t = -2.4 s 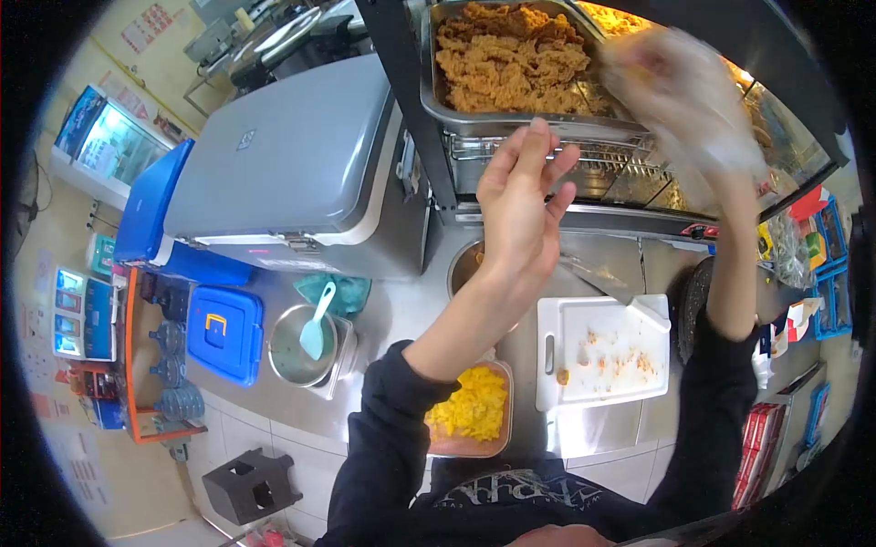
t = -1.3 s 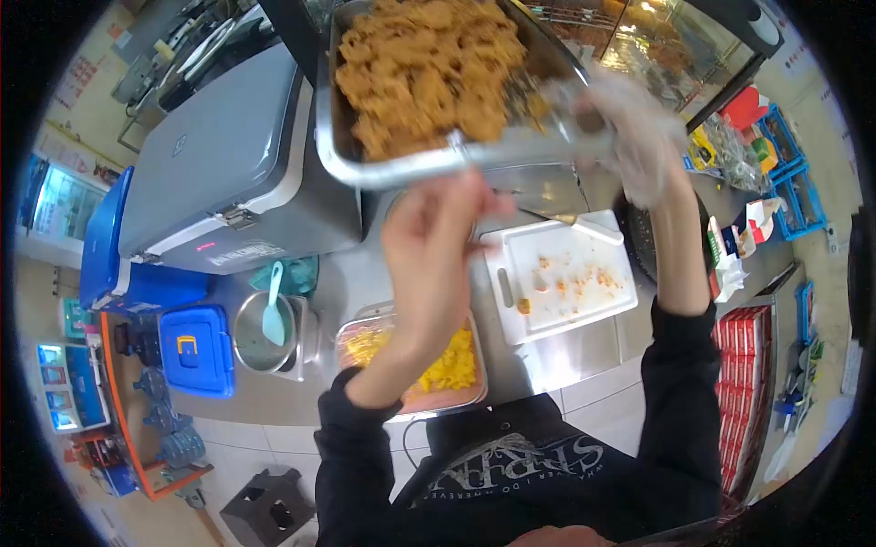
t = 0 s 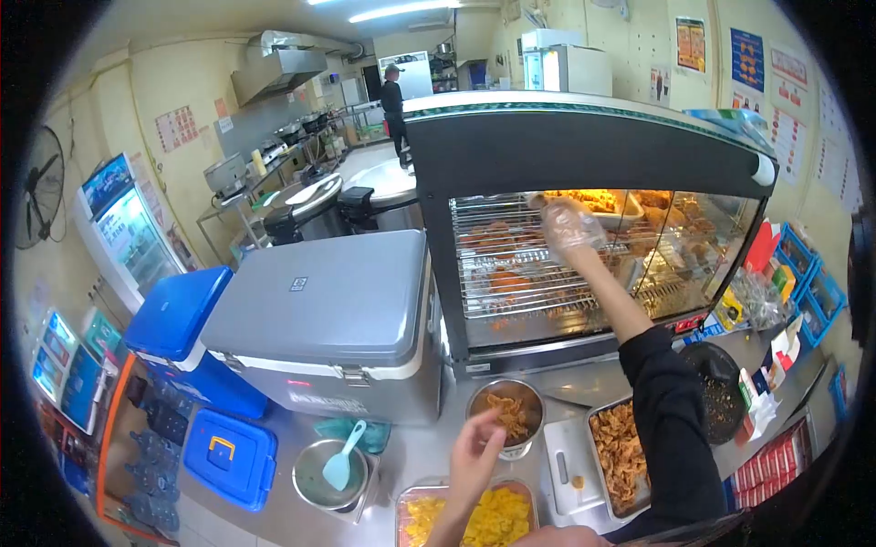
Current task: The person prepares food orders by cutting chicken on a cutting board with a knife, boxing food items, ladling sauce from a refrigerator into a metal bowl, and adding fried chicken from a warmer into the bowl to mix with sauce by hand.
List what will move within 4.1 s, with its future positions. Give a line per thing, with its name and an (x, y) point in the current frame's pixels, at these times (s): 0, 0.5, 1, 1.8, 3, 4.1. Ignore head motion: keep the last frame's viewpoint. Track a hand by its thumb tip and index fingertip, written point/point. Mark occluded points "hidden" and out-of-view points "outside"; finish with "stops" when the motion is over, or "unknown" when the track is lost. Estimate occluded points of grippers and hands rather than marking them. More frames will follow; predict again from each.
steel tray of fried chicken strips: (624, 457) (624, 457) (624, 457) (624, 457) (624, 457) (594, 352)
steel tray of golden fried nuggets: (586, 204) (526, 222) (530, 240) (528, 240) (567, 207) (597, 198)
left hand: (506, 432)/(499, 409) (532, 266)/(533, 261) (523, 294)/(528, 296) (513, 294)/(519, 297) (464, 396)/(450, 378) (596, 470)/(568, 453)
right hand: (551, 216)/(551, 212) (555, 240)/(543, 222) (512, 255)/(501, 243) (549, 239)/(546, 241) (578, 234)/(569, 220) (670, 368)/(663, 363)

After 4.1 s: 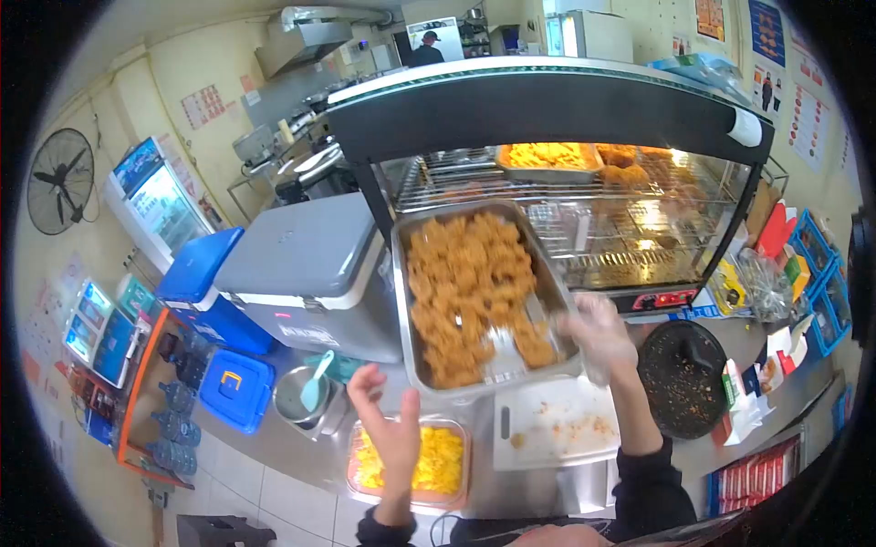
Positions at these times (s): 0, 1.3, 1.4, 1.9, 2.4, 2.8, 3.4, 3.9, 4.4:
steel tray of fried chicken strips: (479, 297) (451, 161) (451, 161) (451, 161) hidden hidden hidden hidden hidden
round steel mixing bowl: hidden (452, 366) (480, 387) (685, 493) (685, 477) (690, 470) (691, 483) (684, 484) (683, 475)
portion of sauced fried chicken pieces: hidden (458, 381) (479, 401) (657, 489) (650, 487) (662, 479) (660, 481) (660, 487) (664, 468)
left hand: (443, 404)/(417, 378) (439, 393)/(431, 389) (457, 413)/(450, 407) (645, 506)/(643, 491) (656, 500)/(650, 496) (667, 501)/(660, 495) (679, 504)/(668, 504) (670, 506)/(658, 505) (669, 500)/(656, 499)
right hand: (564, 327)/(561, 322) (463, 373)/(449, 356) (485, 403)/(466, 383) (663, 508)/(675, 475) (668, 487)/(677, 464) (677, 482)/(678, 463) (674, 496)/(669, 479) (671, 495)/(668, 483) (671, 477)/(673, 462)

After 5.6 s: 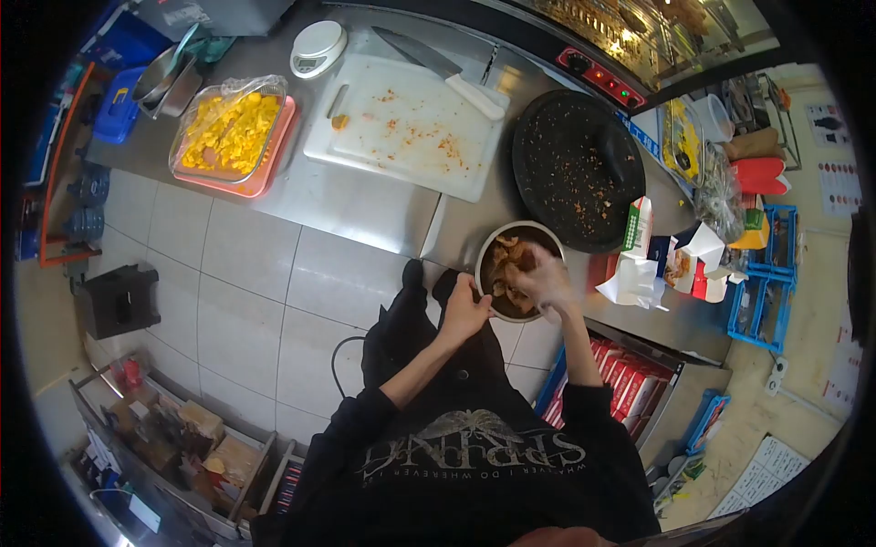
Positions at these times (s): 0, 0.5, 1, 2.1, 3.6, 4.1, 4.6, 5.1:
right hand: (514, 274)/(521, 248) (513, 278)/(526, 245) (507, 281)/(514, 254) (515, 278)/(520, 252) (505, 283)/(511, 241) (509, 283)/(517, 247) (507, 295)/(523, 249) (509, 272)/(520, 241)

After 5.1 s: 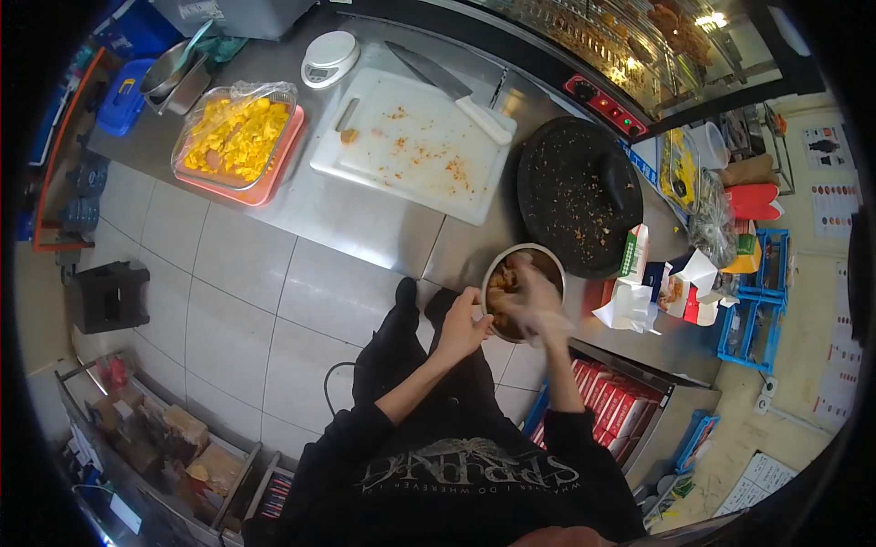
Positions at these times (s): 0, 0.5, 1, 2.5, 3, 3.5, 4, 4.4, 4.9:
round steel mixing bowl: (523, 293) (515, 290) (516, 288) (614, 244) (633, 270) (648, 293) (651, 302) (657, 293) (658, 246)
portion of sauced fried chicken pieces: (506, 290) (511, 291) (505, 290) (608, 243) (622, 269) (635, 289) (624, 299) (644, 297) (633, 304)
left hand: (489, 315)/(481, 300) (483, 315)/(474, 298) (487, 317)/(477, 303) (597, 278)/(586, 265) (607, 295)/(601, 280) (620, 311)/(618, 297) (624, 319)/(627, 305) (633, 306)/(632, 292) (633, 266)/(630, 253)
right hand: (511, 296)/(523, 265) (529, 304)/(530, 268) (508, 302)/(517, 267) (640, 310)/(650, 299) (669, 311)/(673, 301) (637, 312)/(639, 293) (623, 304)/(620, 280) (651, 316)/(656, 298) (643, 310)/(650, 300)

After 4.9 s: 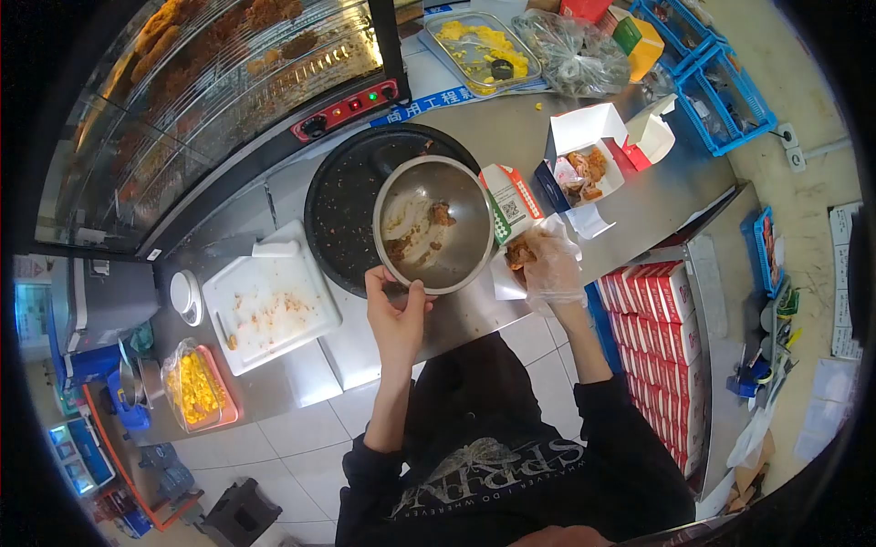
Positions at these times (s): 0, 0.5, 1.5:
round steel mixing bowl: (434, 224) (479, 234) (502, 250)
portion of sauced fried chicken pieces: (523, 257) (532, 256) (553, 254)
left hand: (419, 282)/(401, 277) (456, 286)/(438, 276) (490, 308)/(481, 288)
right hand: (534, 257)/(533, 239) (518, 248)/(510, 225) (494, 267)/(478, 247)

